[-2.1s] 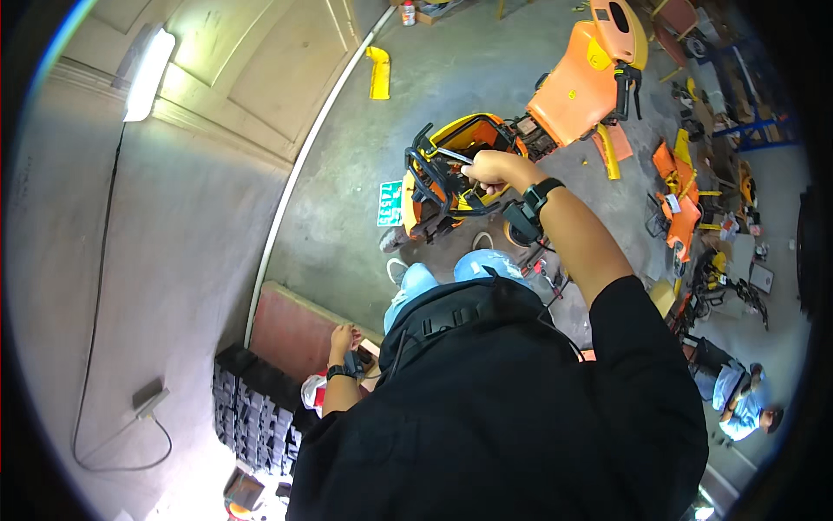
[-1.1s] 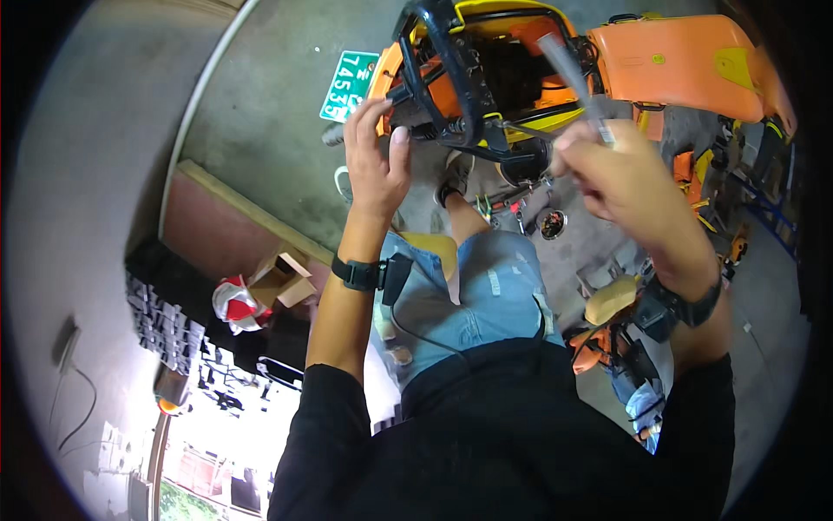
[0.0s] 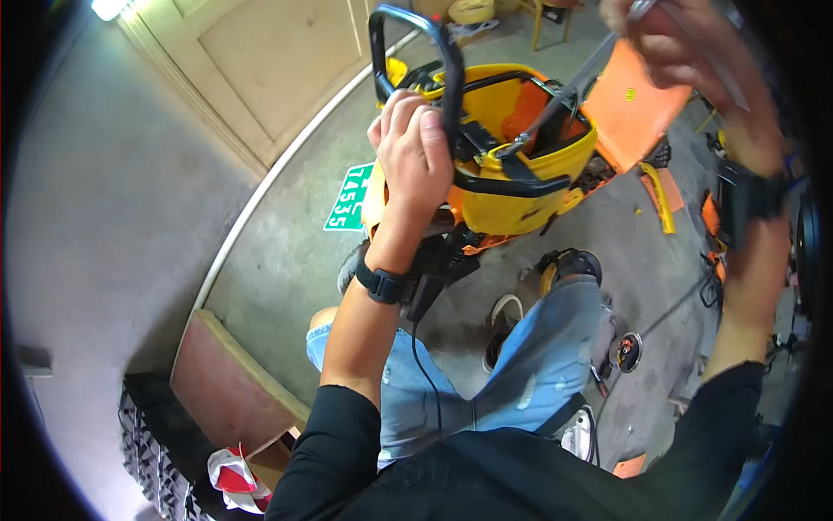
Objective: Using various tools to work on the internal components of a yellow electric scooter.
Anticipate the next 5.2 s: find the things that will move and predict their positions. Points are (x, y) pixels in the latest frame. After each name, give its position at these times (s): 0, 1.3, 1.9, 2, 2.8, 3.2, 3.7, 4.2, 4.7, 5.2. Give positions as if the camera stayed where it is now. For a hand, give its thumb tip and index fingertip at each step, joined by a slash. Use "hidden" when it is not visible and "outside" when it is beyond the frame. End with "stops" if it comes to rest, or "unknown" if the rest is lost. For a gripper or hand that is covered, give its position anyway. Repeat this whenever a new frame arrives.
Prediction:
metal T-handle socket wrench: (586, 70) (552, 28) (549, 29) (547, 25) (533, 47) (545, 26) (566, 49) (548, 51) (562, 56) (554, 35)
left hand: (434, 115)/(441, 114) (425, 127)/(433, 115) (514, 179)/(524, 169) (521, 178)/(527, 159) (526, 114)/(514, 124) (528, 115)/(516, 123) (542, 119)/(528, 127) (537, 120)/(527, 127) stops
right hand: (591, 12)/(599, 63) outside outside outside outside (609, 3)/outside outside outside outside outside

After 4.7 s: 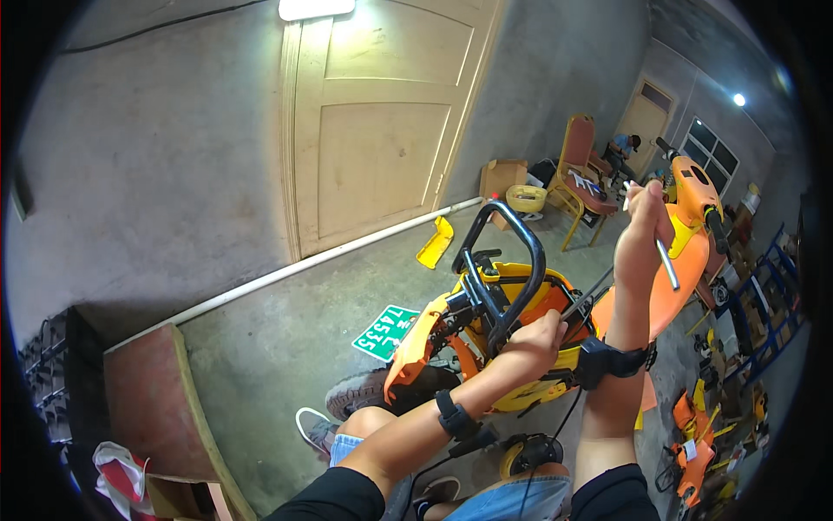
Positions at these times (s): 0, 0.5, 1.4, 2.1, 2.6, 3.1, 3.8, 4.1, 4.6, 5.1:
metal T-handle socket wrench: (601, 281) (603, 266) (574, 272) (568, 271) (578, 272) (583, 274) (584, 271) (582, 274) (591, 272) (574, 280)
left hand: (563, 325)/(553, 328) (562, 322)/(550, 327) (531, 296)/(546, 308) (534, 295)/(545, 308) (555, 313)/(552, 329) (558, 317)/(553, 325) (553, 318)/(546, 327) (554, 315)/(547, 328) (557, 315)/(551, 329) (554, 315)/(550, 317)
right hand: (661, 187)/(638, 214) (609, 207)/(623, 215) (592, 179)/(592, 198) (585, 199)/(591, 194) (580, 213)/(607, 207) (616, 203)/(620, 213) (581, 230)/(602, 204) (595, 212)/(605, 213) (602, 188)/(619, 209) (589, 183)/(603, 208)

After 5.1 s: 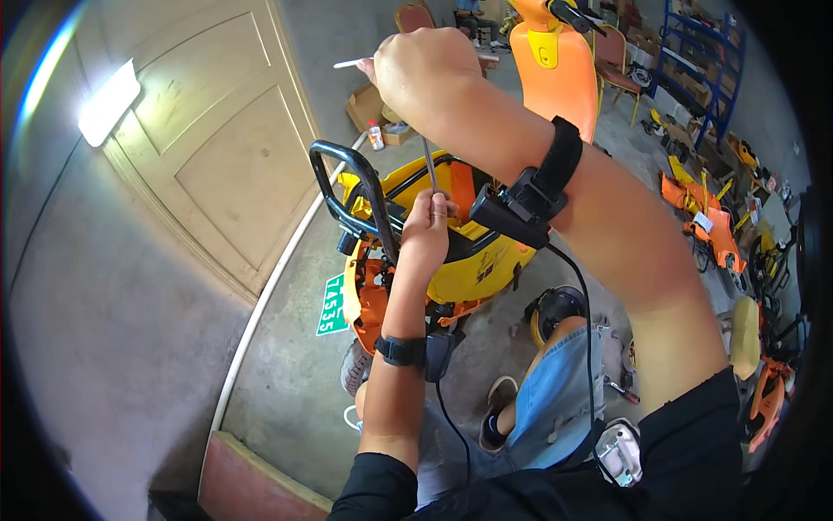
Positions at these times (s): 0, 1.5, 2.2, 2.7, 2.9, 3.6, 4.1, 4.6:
metal T-handle socket wrench: (428, 154) (429, 121) (420, 146) (421, 142) (420, 138) (410, 144) (415, 147) (416, 137)
right hand: (363, 70)/(402, 76) (392, 37)/(396, 73) (363, 41)/(373, 70) (368, 74)/(383, 72) (364, 85)/(384, 76) (377, 82)/(363, 82) (364, 81)/(377, 77) (371, 82)/(392, 76)

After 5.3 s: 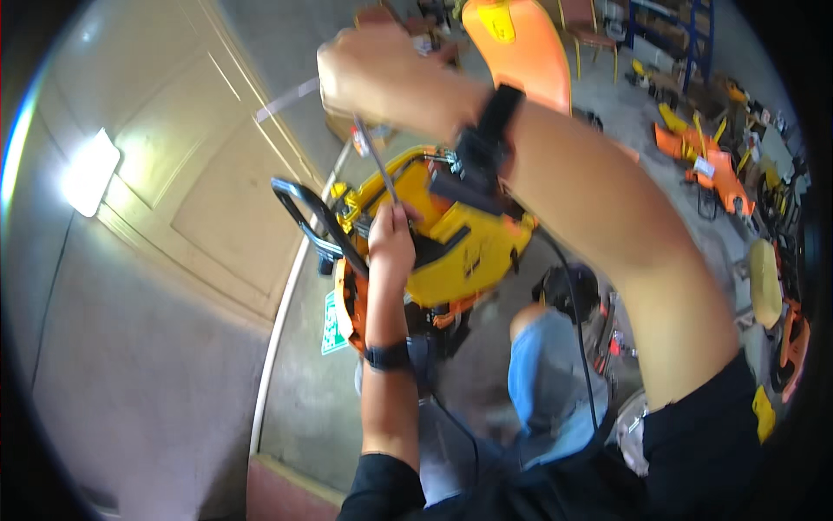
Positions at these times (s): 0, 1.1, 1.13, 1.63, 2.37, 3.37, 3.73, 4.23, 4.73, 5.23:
metal T-handle socket wrench: (375, 156) (371, 162) (370, 162) (377, 146) (362, 160) (376, 188) (363, 173) (360, 166) (366, 152) (370, 158)
left hand: (398, 205)/(410, 212) (401, 204)/(412, 214) (401, 204)/(412, 214) (407, 208)/(410, 203) (303, 117)/(290, 122) (299, 98)/(297, 114) (300, 110)/(308, 112) (305, 126)/(300, 133) (316, 113)/(304, 120) (315, 113)/(300, 122)
right hand: (333, 90)/(341, 85) (283, 119)/(342, 102) (285, 118)/(343, 101) (304, 97)/(353, 85) (305, 108)/(332, 92) (344, 124)/(334, 113) (288, 112)/(345, 104) (298, 119)/(337, 104) (321, 100)/(336, 93) (325, 103)/(339, 94)

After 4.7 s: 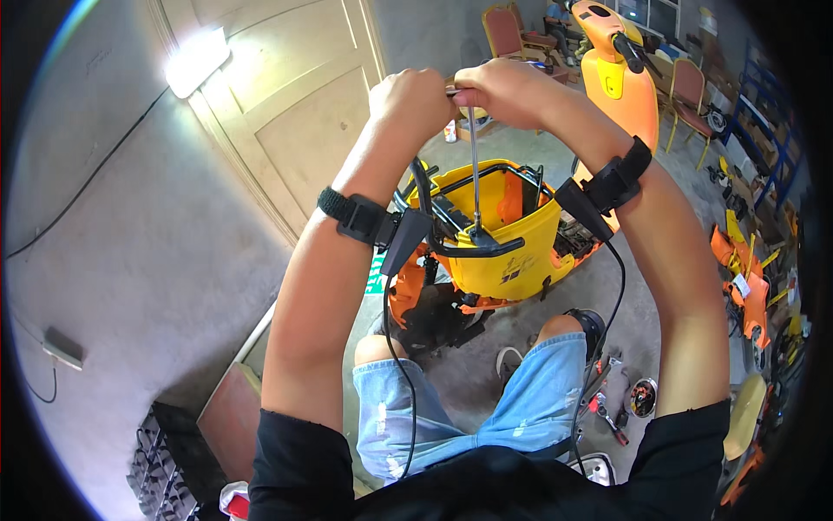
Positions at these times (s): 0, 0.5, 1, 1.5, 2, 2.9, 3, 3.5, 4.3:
left hand: (447, 102)/(433, 102) (445, 101)/(429, 102) (454, 84)/(429, 88) (457, 101)/(445, 106) (458, 115)/(444, 112) (447, 93)/(432, 95) (448, 94)/(433, 97) (447, 82)/(432, 93) (452, 85)/(439, 92)
right hand: (458, 97)/(468, 94) (460, 100)/(471, 97) (461, 81)/(472, 80) (469, 97)/(471, 92) (463, 99)/(467, 96) (451, 72)/(468, 88) (452, 70)/(469, 87) (455, 66)/(476, 82) (460, 71)/(479, 97)

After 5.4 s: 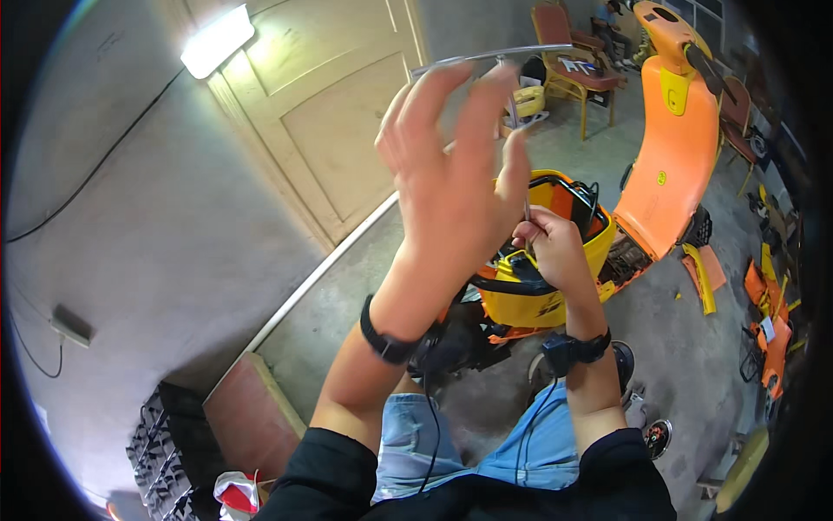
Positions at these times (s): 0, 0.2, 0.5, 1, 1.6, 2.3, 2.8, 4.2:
metal T-handle socket wrench: (513, 128) (536, 138) (535, 131) (513, 134) (531, 138) (537, 147) (528, 142) (506, 189)
left hand: (501, 147)/(494, 93) (482, 199)/(467, 162) (491, 195)/(489, 167) (497, 212)/(511, 190) (512, 211)/(514, 176) (535, 211)/(538, 212) (530, 202)/(537, 207) (519, 220)/(504, 183)
right hand: (520, 226)/(515, 224) (518, 227)/(513, 228) (518, 230)/(514, 231) (510, 236)/(511, 235) (512, 238)/(512, 232) (525, 249)/(525, 247) (532, 75)/(531, 42) (501, 109)/(507, 97)

